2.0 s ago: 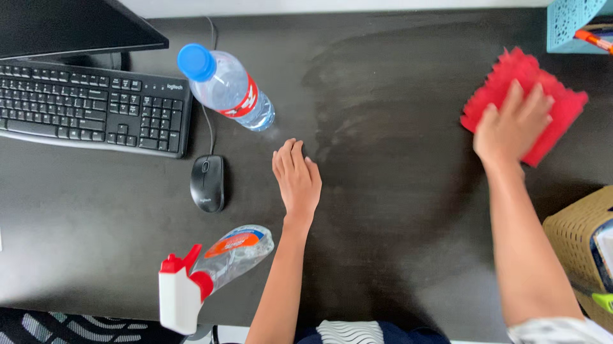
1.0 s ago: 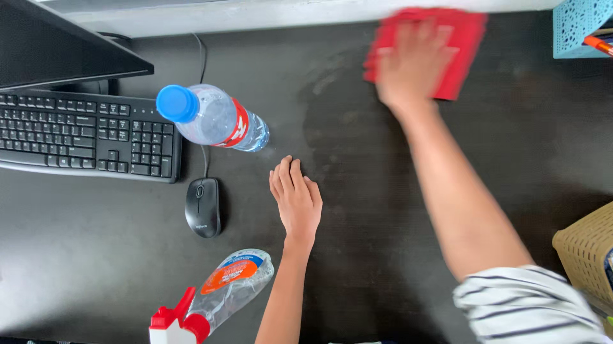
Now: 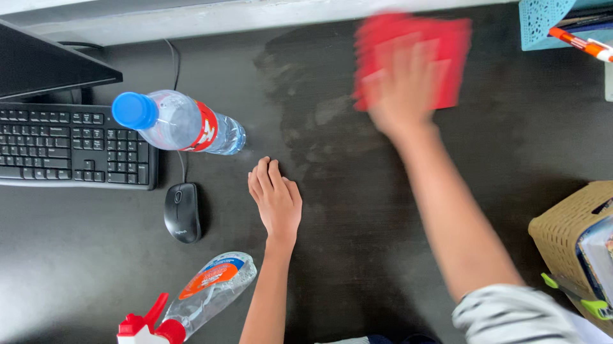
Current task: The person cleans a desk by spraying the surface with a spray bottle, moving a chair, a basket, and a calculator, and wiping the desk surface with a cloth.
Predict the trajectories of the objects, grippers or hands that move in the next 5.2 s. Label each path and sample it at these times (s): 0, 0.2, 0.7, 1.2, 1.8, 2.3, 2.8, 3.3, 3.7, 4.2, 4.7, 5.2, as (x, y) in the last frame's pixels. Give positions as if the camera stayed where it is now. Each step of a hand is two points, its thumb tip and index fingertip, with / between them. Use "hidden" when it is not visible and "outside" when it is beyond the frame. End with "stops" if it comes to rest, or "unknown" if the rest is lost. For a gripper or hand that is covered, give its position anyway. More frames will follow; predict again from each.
red cleaning cloth: (413, 62) (293, 119) (554, 95) (312, 114) (304, 76) (490, 32) (312, 138) (471, 85) (471, 85) (327, 157) (540, 108) (445, 156)
right hand: (371, 82)/(389, 44) (283, 147)/(271, 116) (505, 92)/(534, 64) (304, 142)/(293, 112) (279, 105)/(272, 72) (451, 37)/(472, 3) (304, 169)/(292, 139) (499, 46)/(525, 17) (484, 54)/(520, 18) (312, 178)/(305, 145) (498, 97)/(533, 74) (413, 174)/(428, 141)

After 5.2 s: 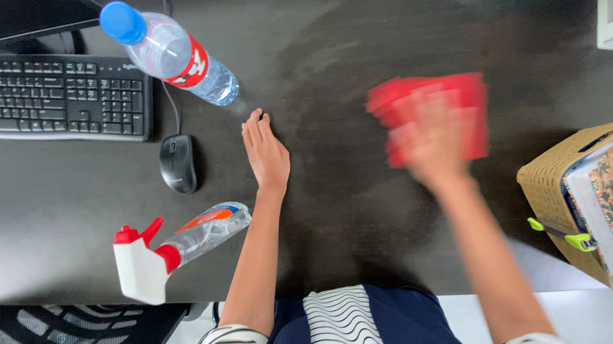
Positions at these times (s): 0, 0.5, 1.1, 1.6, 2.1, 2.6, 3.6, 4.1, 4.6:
red cleaning cloth: (431, 118) (334, 176) (376, 172) (515, 179) (406, 236) (340, 243) (397, 254) (342, 242) (512, 220)
left hand: (270, 136)/(267, 116) (281, 168)/(273, 148) (284, 224)/(281, 207) (295, 252)/(282, 237) (281, 262)/(277, 245) (285, 262)/(277, 245) (274, 261)/(272, 245) (275, 259)/(269, 243) (279, 257)/(273, 240)
right hand: (401, 134)/(415, 100) (317, 196)/(312, 165) (347, 195)/(350, 167) (467, 182)/(498, 153) (381, 265)/(377, 242) (317, 276)/(313, 251) (384, 287)/(372, 267) (326, 272)/(320, 249) (465, 217)/(494, 191)

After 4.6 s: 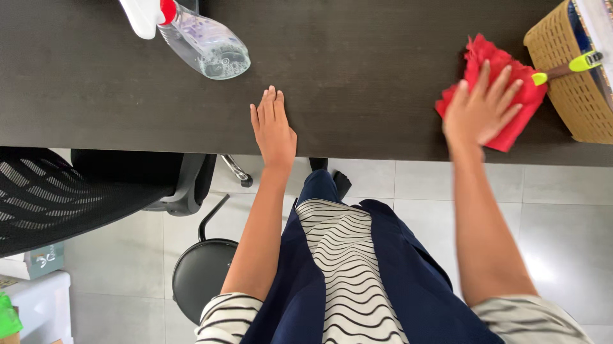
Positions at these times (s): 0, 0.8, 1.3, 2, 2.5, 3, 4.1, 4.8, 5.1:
red cleaning cloth: (492, 94) (487, 38) (393, 58) (371, 17) outside outside outside outside outside
left hand: (280, 121)/(278, 92) (284, 82)/(288, 64) (297, 16)/outside (299, 8)/outside outside outside (309, 2)/outside (304, 7)/outside (304, 8)/outside
right hand: (453, 83)/(478, 58) (450, 26)/(482, 7) (372, 78)/(370, 49) (352, 42)/(356, 5) outside outside outside outside (342, 10)/outside

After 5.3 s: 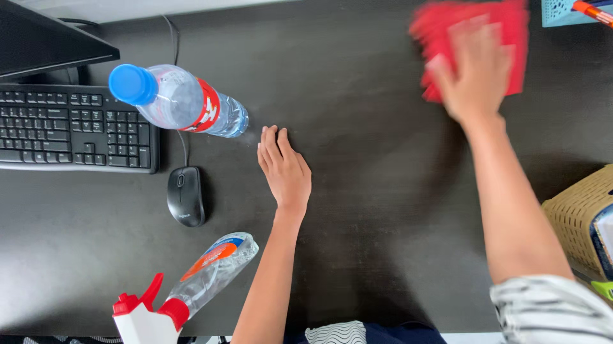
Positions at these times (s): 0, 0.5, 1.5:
red cleaning cloth: (469, 50) (303, 84) (437, 120)
right hand: (419, 70)/(438, 32) (291, 109)/(286, 69) (409, 147)/(428, 107)

